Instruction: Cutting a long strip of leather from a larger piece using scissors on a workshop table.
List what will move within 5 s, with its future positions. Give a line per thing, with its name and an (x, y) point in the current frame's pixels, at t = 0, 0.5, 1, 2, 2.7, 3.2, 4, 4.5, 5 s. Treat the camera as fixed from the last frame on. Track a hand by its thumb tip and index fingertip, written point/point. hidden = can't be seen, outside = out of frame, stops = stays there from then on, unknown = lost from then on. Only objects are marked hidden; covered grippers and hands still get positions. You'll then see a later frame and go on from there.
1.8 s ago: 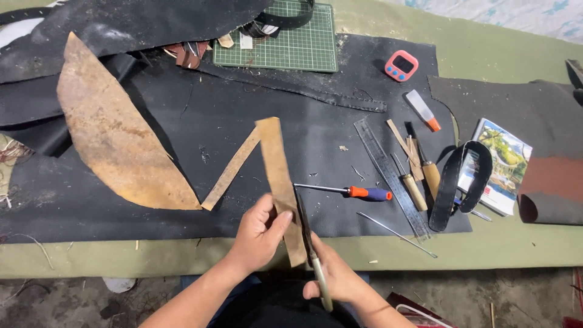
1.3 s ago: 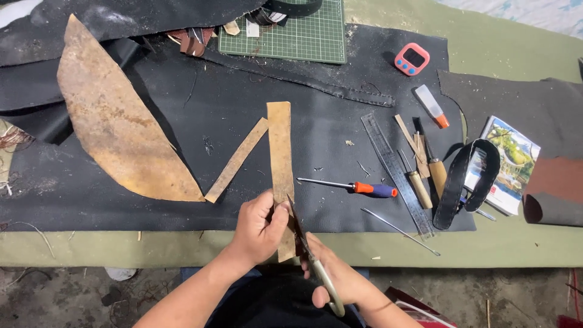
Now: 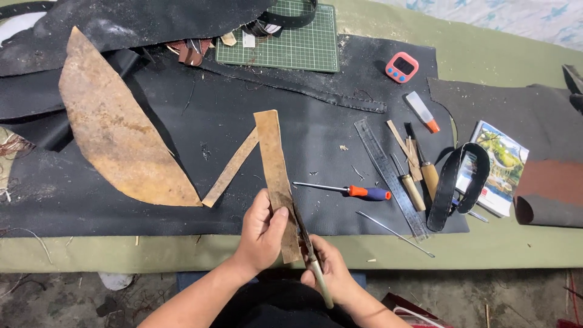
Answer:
wide tan leather strip: (278, 186) (270, 183) (278, 191) (277, 189) (283, 196) (287, 201) (283, 197) (278, 195) (283, 196)
large metal scissors: (311, 256) (306, 256) (309, 260) (311, 255) (309, 264) (311, 268) (310, 266) (308, 264) (312, 268)
left hand: (282, 208)/(286, 208) (277, 196)/(278, 205) (285, 205)/(285, 218) (285, 204)/(280, 220) (288, 209)/(290, 220) (292, 214)/(291, 227) (285, 211)/(287, 223) (281, 210)/(288, 217) (288, 211)/(287, 226)
right hand: (304, 278)/(297, 247) (304, 301)/(287, 252) (324, 305)/(295, 268) (312, 279)/(302, 270) (322, 293)/(298, 274) (291, 283)/(305, 280) (295, 306)/(284, 229) (321, 314)/(280, 240) (331, 314)/(299, 277)

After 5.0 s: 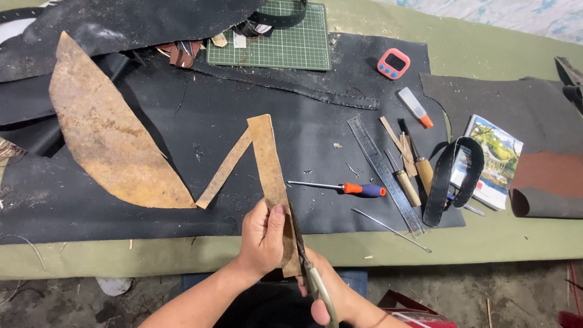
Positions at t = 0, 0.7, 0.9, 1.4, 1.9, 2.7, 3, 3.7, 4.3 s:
wide tan leather strip: (275, 194) (283, 196) (285, 198) (277, 195) (283, 198) (286, 202) (288, 202) (287, 198) (284, 197)
large metal scissors: (305, 264) (309, 265) (311, 268) (308, 260) (310, 258) (315, 255) (315, 256) (314, 257) (314, 250)
left hand: (280, 208)/(280, 224) (286, 210)/(281, 228) (289, 213)/(286, 228) (281, 200)/(285, 214) (286, 202)/(288, 216) (288, 203)/(288, 218) (289, 204)/(290, 219) (289, 202)/(289, 218) (285, 195)/(291, 209)
right hand: (323, 310)/(294, 275) (307, 281)/(303, 281) (295, 280)/(304, 282) (318, 297)/(300, 272) (325, 299)/(281, 252) (334, 294)/(290, 263) (334, 291)/(296, 271) (316, 276)/(304, 276) (324, 293)/(296, 231)

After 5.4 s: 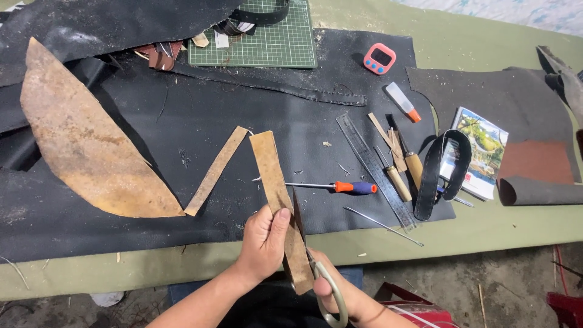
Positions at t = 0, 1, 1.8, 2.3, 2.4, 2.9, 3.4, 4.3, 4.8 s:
wide tan leather strip: (283, 210) (292, 224) (291, 224) (275, 225) (271, 223) (287, 238) (288, 235) (289, 234) (296, 242)
large metal scissors: (313, 262) (317, 271) (315, 267) (303, 262) (301, 261) (312, 273) (312, 270) (311, 273) (314, 265)
left hand: (285, 213)/(280, 231) (294, 226)/(285, 246) (293, 226)/(282, 247) (272, 211)/(267, 235) (262, 200)/(252, 226) (283, 214)/(280, 235) (285, 214)/(279, 235) (288, 216)/(275, 239) (291, 218)/(278, 238)
right hand: (325, 285)/(283, 265) (325, 293)/(286, 278) (314, 279)/(311, 280) (311, 285)/(292, 273) (313, 291)/(299, 275) (321, 319)/(280, 273) (308, 281)/(293, 278) (302, 285)/(303, 294) (326, 285)/(280, 261)

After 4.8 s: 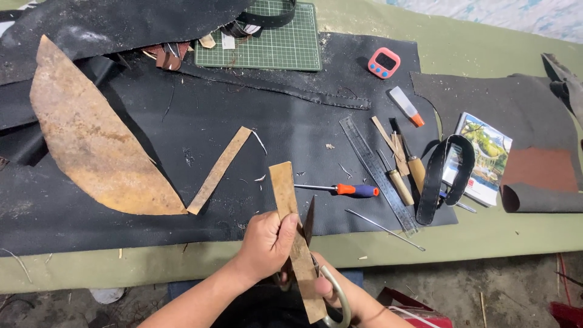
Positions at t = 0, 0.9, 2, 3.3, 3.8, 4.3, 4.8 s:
wide tan leather strip: (298, 242) (294, 241) (298, 253) (295, 255) (299, 256) (296, 259) (295, 248)
left hand: (293, 218)/(280, 238) (291, 221)/(278, 242) (287, 214)/(274, 233) (285, 216)/(273, 236) (288, 216)/(276, 236) (287, 220)/(278, 240) (259, 207)/(248, 228)
right hand: (327, 285)/(281, 261) (309, 280)/(311, 281) (336, 294)/(288, 283) (327, 289)/(290, 294) (335, 279)/(287, 279) (311, 282)/(293, 294) (307, 272)/(302, 274)

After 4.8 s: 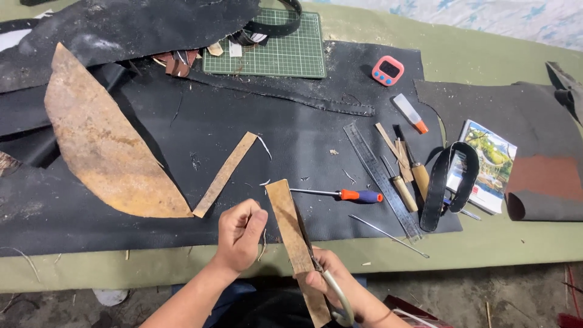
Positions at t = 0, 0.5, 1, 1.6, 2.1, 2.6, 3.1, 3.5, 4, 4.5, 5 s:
wide tan leather strip: (299, 252) (289, 265) (283, 263) (286, 265) (285, 263) (294, 265) (294, 263) (294, 247) (312, 252) (312, 262) (310, 262)
large metal scissors: (318, 266) (308, 276) (304, 277) (302, 277) (304, 277) (315, 275) (315, 275) (311, 262) (329, 258) (331, 263) (324, 266)
left hand: (263, 211)/(253, 232) (269, 212)/(262, 232) (269, 211)/(258, 232) (270, 211)/(260, 232) (265, 212)/(262, 231) (271, 216)/(267, 234) (273, 209)/(270, 229) (278, 206)/(272, 226) (304, 204)/(294, 220) (300, 212)/(291, 228) (298, 214)/(290, 231)
right hand: (310, 276)/(305, 278) (296, 288)/(301, 283) (288, 290)/(296, 281) (284, 289)/(298, 281) (299, 291)/(291, 280) (323, 310)/(279, 246) (317, 310)/(276, 248) (308, 294)/(283, 239) (336, 282)/(298, 236) (351, 284)/(312, 285) (327, 279)/(316, 278)

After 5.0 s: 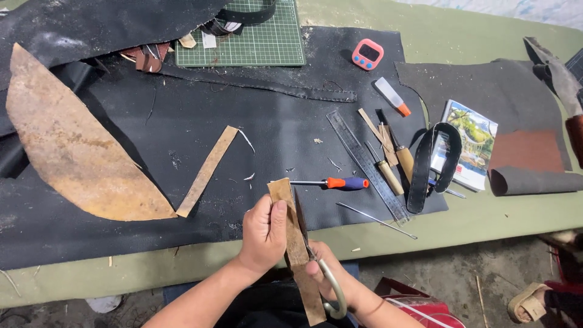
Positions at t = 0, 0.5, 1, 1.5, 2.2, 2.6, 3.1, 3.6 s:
wide tan leather strip: (297, 251) (297, 256) (298, 262) (294, 261) (295, 270) (296, 272) (294, 272) (291, 274)
large metal scissors: (312, 254) (310, 256) (309, 258) (304, 254) (303, 259) (303, 256) (301, 252) (297, 247)
left hand: (282, 204)/(276, 222) (280, 209)/(274, 225) (283, 217)/(278, 230) (276, 218)/(274, 232) (280, 226)/(274, 242) (279, 229)/(272, 244) (281, 226)/(272, 244) (278, 226)/(268, 242)
right hand: (314, 267)/(305, 267) (316, 274)/(284, 264) (318, 269)/(291, 274) (302, 265)/(292, 270) (299, 265)/(285, 278) (301, 267)/(283, 267) (296, 257)/(298, 271) (300, 254)/(300, 269)

